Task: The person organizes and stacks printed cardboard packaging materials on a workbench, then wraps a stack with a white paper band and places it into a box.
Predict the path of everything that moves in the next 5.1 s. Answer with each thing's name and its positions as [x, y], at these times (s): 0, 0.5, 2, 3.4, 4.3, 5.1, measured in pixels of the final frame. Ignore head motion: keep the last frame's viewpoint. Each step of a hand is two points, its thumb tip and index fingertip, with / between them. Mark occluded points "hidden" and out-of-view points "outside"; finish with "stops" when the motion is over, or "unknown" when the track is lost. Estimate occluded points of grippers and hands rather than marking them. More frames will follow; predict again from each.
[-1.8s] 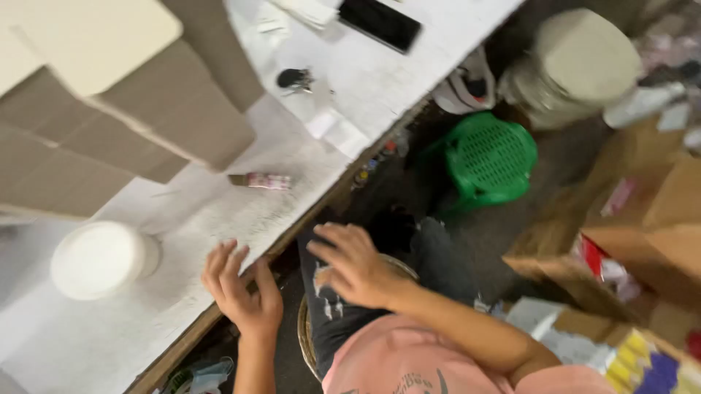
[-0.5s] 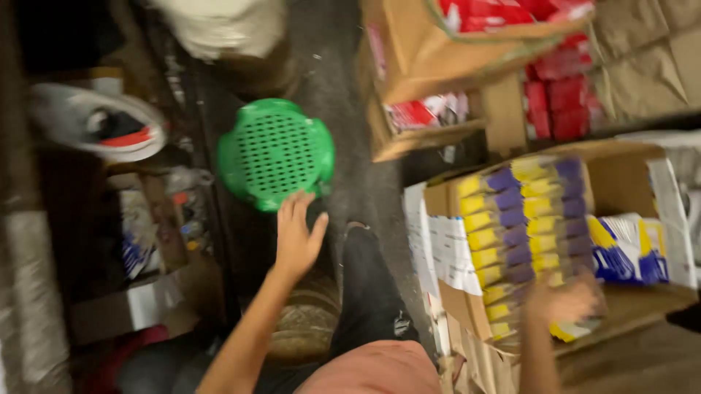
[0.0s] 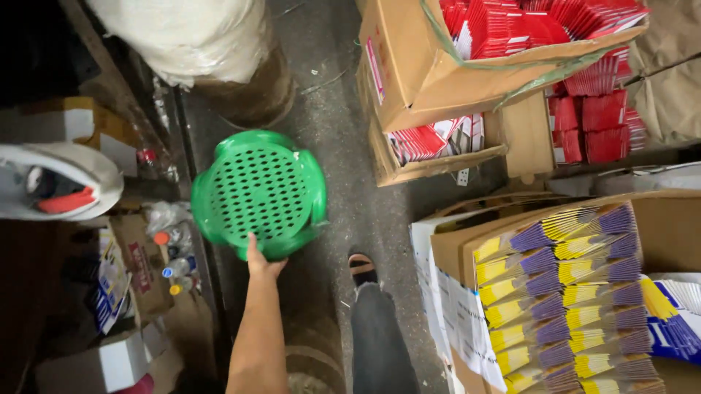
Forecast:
green plastic stool: [259, 194] [269, 222] [238, 243] hidden hidden hidden
open cardboard box of yellow and blue cartons: [586, 301] [561, 257] [484, 214] [188, 170] [183, 196] [183, 196]
left hand: [251, 233]/[263, 233] [297, 226]/[266, 229] [326, 284]/[316, 291] outside outside outside
right hand: [618, 345]/[646, 355] [620, 339]/[607, 364] [569, 308]/[571, 298] [244, 201]/[230, 178] outside outside

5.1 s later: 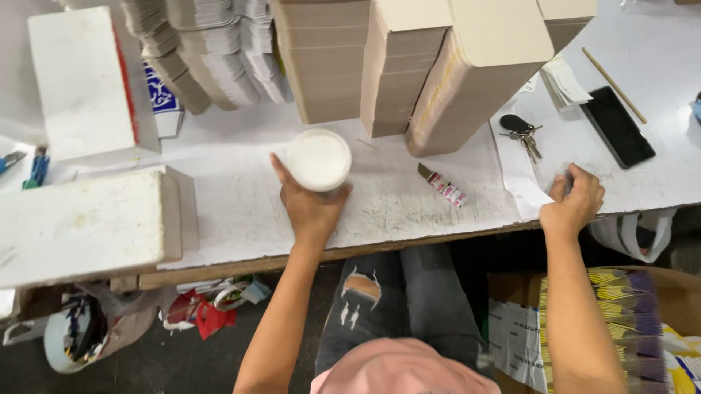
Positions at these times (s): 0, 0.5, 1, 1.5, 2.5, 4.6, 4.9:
white round lidded tub: [319, 162] [277, 178] [341, 174] stops
small blade with pink patterned handle: [442, 185] [442, 185] [442, 185] [394, 199] hidden hidden hidden
keys with black fob: [521, 132] [521, 132] [535, 120] [572, 127] stops
long white paper strip: [521, 181] [521, 181] [522, 134] [568, 161] stops
left hand: [347, 186]/[266, 159] [297, 193]/[210, 184] [414, 228]/[418, 207] [396, 205]/[401, 190] [431, 200]/[424, 178] [514, 282]/[531, 233] outside
right hand: [558, 179]/[569, 170] [539, 167]/[565, 144] [523, 142]/[526, 128] [557, 177]/[572, 158] outside outside outside

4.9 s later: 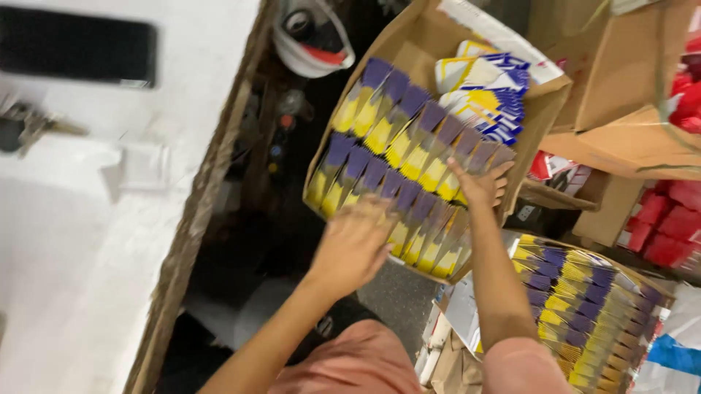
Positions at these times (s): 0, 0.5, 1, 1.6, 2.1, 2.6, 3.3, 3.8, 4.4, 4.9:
thick stack of yellow and blue folded cartons: [480, 170] [465, 175] [458, 170] [458, 175] [519, 209] [372, 286] outside outside [25, 382] outside
left hand: [389, 248]/[394, 216] [416, 218]/[430, 188] [414, 214]/[424, 183] [418, 215]/[421, 185] [406, 215]/[411, 185] outside outside outside outside outside
right hand: [449, 163]/[516, 163] [439, 174]/[503, 168] [432, 169]/[493, 167] [448, 174]/[472, 176] [533, 225]/[556, 204] unknown

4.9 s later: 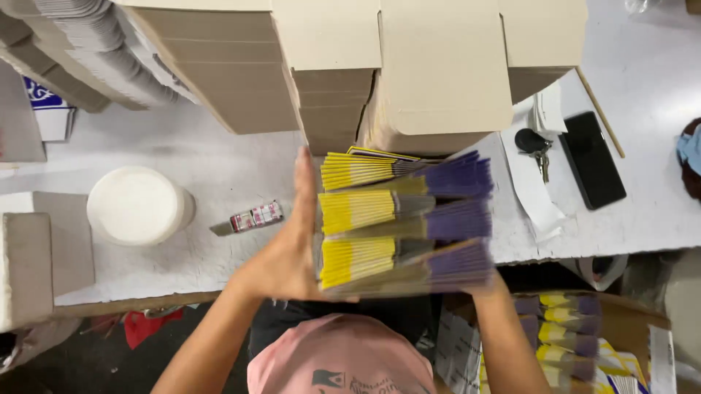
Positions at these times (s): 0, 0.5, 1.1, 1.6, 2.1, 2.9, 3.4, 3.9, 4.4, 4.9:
thick stack of yellow and blue folded cartons: [403, 224] [411, 214] [417, 223] [413, 223] [423, 211] [410, 198] [386, 217] [391, 217] [396, 226] [395, 230]
thin bundle of blue and yellow LDI cartons: hidden hidden hidden [461, 285] [433, 318] [565, 358] [572, 349] [571, 369] stops
left hand: [356, 298]/[300, 159] [361, 278]/[303, 186] [395, 356]/[397, 309] [388, 299]/[434, 260] [387, 295]/[439, 247] [368, 270]/[386, 213] [364, 278]/[338, 251] [375, 269]/[358, 244] [378, 282]/[304, 217] [378, 286]/[300, 217]
right hand: [462, 250]/[452, 231] [428, 267]/[428, 250] [426, 273]/[434, 257] [452, 294]/[467, 273] [465, 338]/[483, 324] [566, 377]/[570, 376] [589, 379]/[583, 384] [499, 326]/[543, 308] [374, 312]/[391, 246] [442, 293]/[448, 213]

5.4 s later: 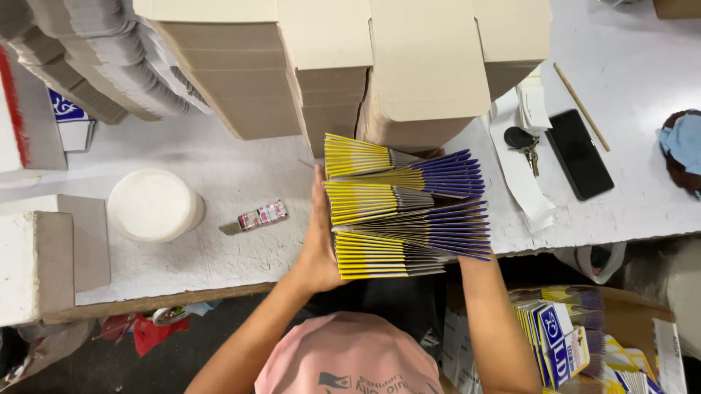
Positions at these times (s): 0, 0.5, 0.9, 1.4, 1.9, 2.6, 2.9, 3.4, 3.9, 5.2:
thick stack of yellow and blue folded cartons: [405, 208] [400, 210] [407, 206] [408, 212] [406, 206] [394, 196] [406, 204] [411, 228] [409, 248] [400, 250]
left hand: [378, 264]/[310, 174] [374, 260]/[308, 167] [374, 248]/[327, 161] [375, 278]/[315, 172] [368, 280]/[359, 169] [378, 250]/[354, 186] [384, 266]/[346, 176] [364, 250]/[359, 182] [358, 256]/[369, 186] [357, 280]/[351, 179]
right hand: [473, 176]/[440, 151] [525, 187]/[474, 146] [475, 198]/[451, 174] [418, 262]/[422, 228] [419, 254]/[422, 226] [413, 246]/[419, 217] [416, 254]/[419, 232] [536, 252]/[493, 184] [403, 184]/[387, 194] [393, 182]/[375, 168]

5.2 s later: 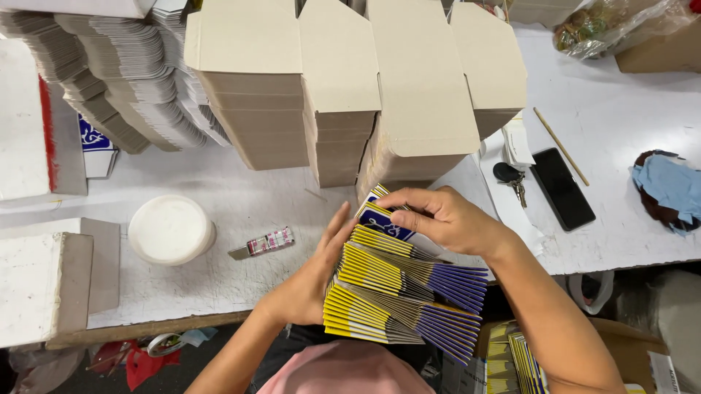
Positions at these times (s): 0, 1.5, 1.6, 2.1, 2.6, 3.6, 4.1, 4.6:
thick stack of yellow and blue folded cartons: [403, 285] [410, 235] [410, 235] [405, 234] [402, 230] [405, 228] [405, 252] [335, 321]
left hand: [362, 316]/[354, 218] [385, 274]/[338, 195] [385, 280]/[333, 204] [368, 311]/[324, 234] [372, 294]/[321, 228] [385, 286]/[318, 191] [375, 301]/[324, 211] [290, 342]/[298, 288]
right hand: [394, 220]/[376, 207] [574, 292]/[558, 271] [483, 296]/[477, 279] [423, 283]/[447, 262] [413, 288]/[423, 249] [419, 278]/[419, 248] [408, 286]/[412, 248] [380, 346]/[380, 285]

